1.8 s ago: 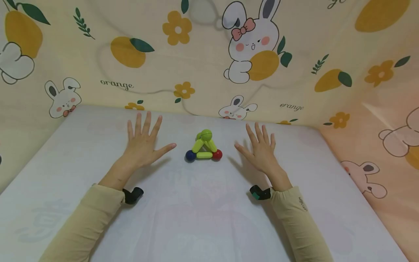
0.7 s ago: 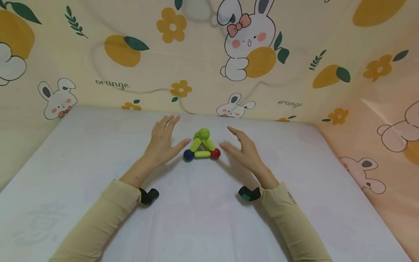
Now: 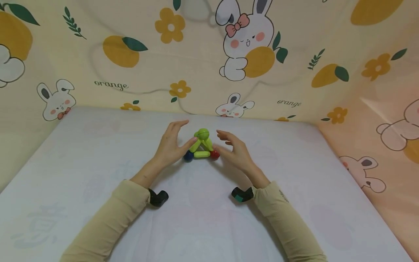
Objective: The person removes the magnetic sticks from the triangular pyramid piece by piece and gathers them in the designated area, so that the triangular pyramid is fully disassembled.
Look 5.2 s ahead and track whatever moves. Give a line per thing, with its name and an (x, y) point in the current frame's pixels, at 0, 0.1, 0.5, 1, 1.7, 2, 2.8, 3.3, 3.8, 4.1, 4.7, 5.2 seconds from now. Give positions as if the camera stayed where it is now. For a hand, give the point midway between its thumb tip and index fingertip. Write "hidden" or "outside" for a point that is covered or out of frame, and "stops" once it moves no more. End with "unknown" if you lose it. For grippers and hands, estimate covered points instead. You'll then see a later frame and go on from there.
green magnetic ball: (204, 134) (204, 134) (204, 134) (204, 134) (203, 135) (200, 134) (188, 133) (182, 136) (179, 137) (177, 139) (175, 141) (173, 143)
blue magnetic stick: hidden hidden hidden hidden hidden hidden (195, 137) (191, 137) (189, 138) (188, 138) (186, 139) (185, 141)
lime magnetic stick: (195, 146) (195, 146) hidden hidden hidden hidden (190, 147) (188, 148) (187, 150) (186, 150) (185, 151) (184, 153)
left hand: (196, 130) (198, 131) (202, 132) (210, 132) (211, 135) (207, 133) (195, 132) (188, 134) (185, 136) (183, 137) (180, 139) (178, 142)
right hand: (219, 139) (218, 139) (215, 141) (212, 143) (211, 146) (212, 147) (219, 143) (223, 142) (226, 142) (228, 143) (230, 144) (234, 143)

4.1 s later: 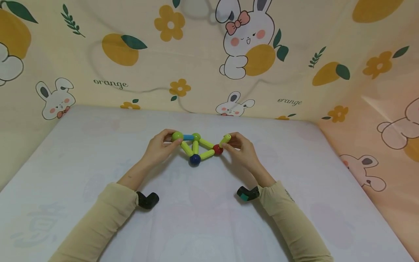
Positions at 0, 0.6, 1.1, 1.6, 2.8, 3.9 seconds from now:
green magnetic ball: (177, 138) (175, 140) (173, 142) (172, 145) (170, 148) (171, 148)
left hand: (183, 136) (180, 138) (178, 141) (178, 143) (176, 148) (176, 148)
right hand: (228, 141) (231, 143) (234, 142) (235, 141) (236, 149) (213, 142)

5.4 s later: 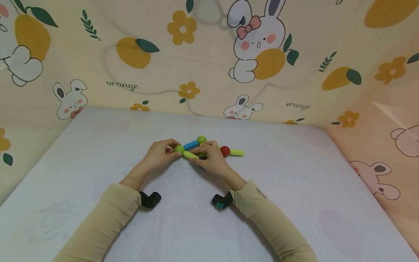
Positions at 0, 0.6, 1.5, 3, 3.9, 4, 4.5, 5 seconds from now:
green magnetic ball: (179, 150) (181, 150) (180, 150) (180, 150) (172, 140) (171, 138) (171, 132) (169, 131)
lime magnetic stick: (191, 156) (192, 157) (196, 162) (200, 162) stops
left hand: (184, 149) (185, 150) (185, 149) (184, 150) (176, 140) (175, 138) (174, 131) (173, 130)
right hand: (194, 156) (196, 158) (200, 146) (203, 143) (213, 143) stops

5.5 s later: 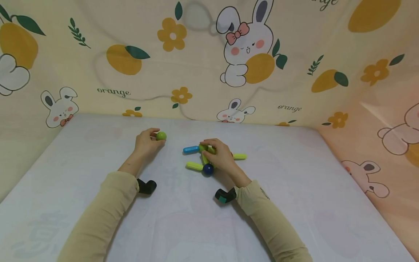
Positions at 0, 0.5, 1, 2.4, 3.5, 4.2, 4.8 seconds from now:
blue magnetic stick: (191, 150) (191, 150) (191, 150) (192, 150) (180, 154) (162, 150) (160, 147)
left hand: (165, 135) (162, 136) (168, 137) (192, 150) (180, 153) (163, 149) (161, 147)

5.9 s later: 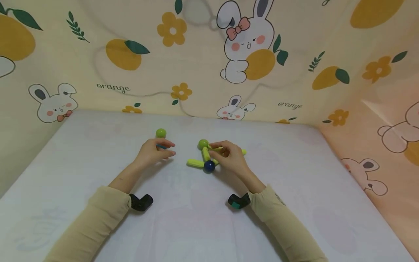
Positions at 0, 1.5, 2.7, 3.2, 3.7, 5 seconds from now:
lime magnetic stick: (195, 164) (195, 163) (195, 163) (190, 164) (180, 162) (161, 153)
left hand: (178, 149) (197, 160) (196, 163) (191, 164) (181, 162) (160, 152)
right hand: (214, 149) (212, 166) (210, 161) stops

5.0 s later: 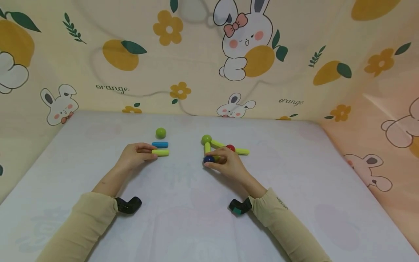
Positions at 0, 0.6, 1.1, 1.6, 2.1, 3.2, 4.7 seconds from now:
magnetic stick and ball structure: hidden (215, 150) (215, 154) (215, 156) (212, 159) stops
left hand: (160, 152) (158, 150) (161, 146) (177, 146) (191, 148) (205, 148) (199, 155)

